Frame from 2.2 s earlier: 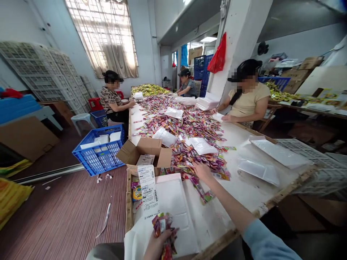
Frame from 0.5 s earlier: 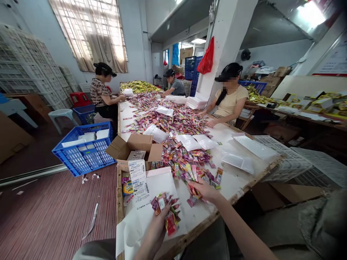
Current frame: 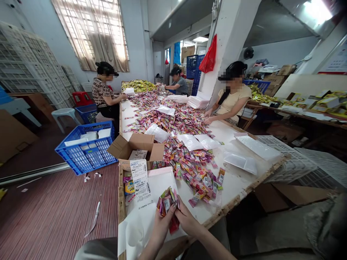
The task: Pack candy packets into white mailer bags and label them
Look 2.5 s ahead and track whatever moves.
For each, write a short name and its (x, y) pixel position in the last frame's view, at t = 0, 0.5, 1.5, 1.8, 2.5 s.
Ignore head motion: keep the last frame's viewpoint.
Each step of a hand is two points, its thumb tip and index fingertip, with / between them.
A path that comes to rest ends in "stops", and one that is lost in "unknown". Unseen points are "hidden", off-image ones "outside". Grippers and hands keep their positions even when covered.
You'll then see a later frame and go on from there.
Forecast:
bunch of colorful candy packets: (169, 207) (162, 211) (165, 220) (165, 214) hidden
white mailer bag: (162, 186) (162, 186) (162, 186) (162, 186) (158, 212)
right hand: (172, 206)/(167, 191) (203, 198)/(194, 193) (166, 227)/(161, 206) (165, 218)/(163, 215) unknown

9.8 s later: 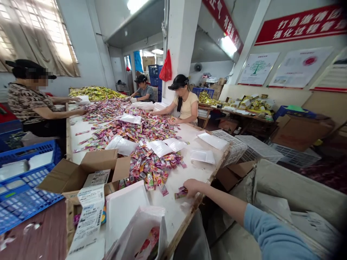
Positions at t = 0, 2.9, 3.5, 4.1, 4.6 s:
white mailer bag: hidden (124, 249) (137, 242) (134, 238) (115, 241)
right hand: (189, 198)/(190, 190) (144, 201)/(141, 201) (152, 219)/(142, 212) (156, 166)/(154, 163) (162, 158)/(164, 150)

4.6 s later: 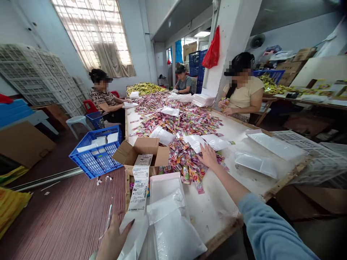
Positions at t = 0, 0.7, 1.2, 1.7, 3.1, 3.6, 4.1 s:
white mailer bag: (196, 143) (205, 143) (201, 221) (201, 221) (201, 221) hidden hidden
strip of shipping labels: (139, 189) (136, 204) (128, 218) (125, 226) (139, 213) (140, 209) (151, 225)
left hand: (129, 219)/(124, 210) (132, 232)/(135, 226) unknown
right hand: (199, 155)/(201, 146) (210, 170)/(206, 167) outside/(147, 225) outside (243, 199)/(250, 200) unknown

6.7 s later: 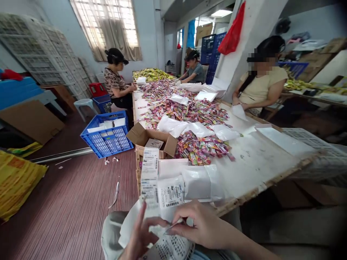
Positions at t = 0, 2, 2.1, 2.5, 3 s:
white mailer bag: (224, 132) (224, 132) (226, 131) (218, 130) (195, 171)
strip of shipping labels: (149, 184) (154, 174) (154, 176) (153, 176) (167, 185)
left hand: (160, 245)/(147, 197) (146, 193)/(145, 183) (145, 193)/(146, 184) (153, 187)/(151, 181) (165, 218)/(160, 194)
right hand: (173, 234)/(172, 230) (219, 148)/(221, 146) (227, 131)/(226, 137) (222, 136)/(220, 136) (201, 210)/(195, 179)

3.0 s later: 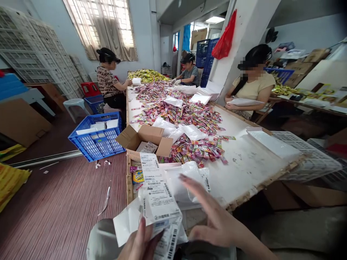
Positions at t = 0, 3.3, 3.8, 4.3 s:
white mailer bag: (193, 132) (193, 132) (193, 132) (169, 191)
strip of shipping labels: (157, 194) hidden (131, 190) (117, 184)
right hand: (190, 221)/(186, 187) (174, 216)/(172, 184) (169, 225)/(163, 231) (169, 188)/(166, 168)

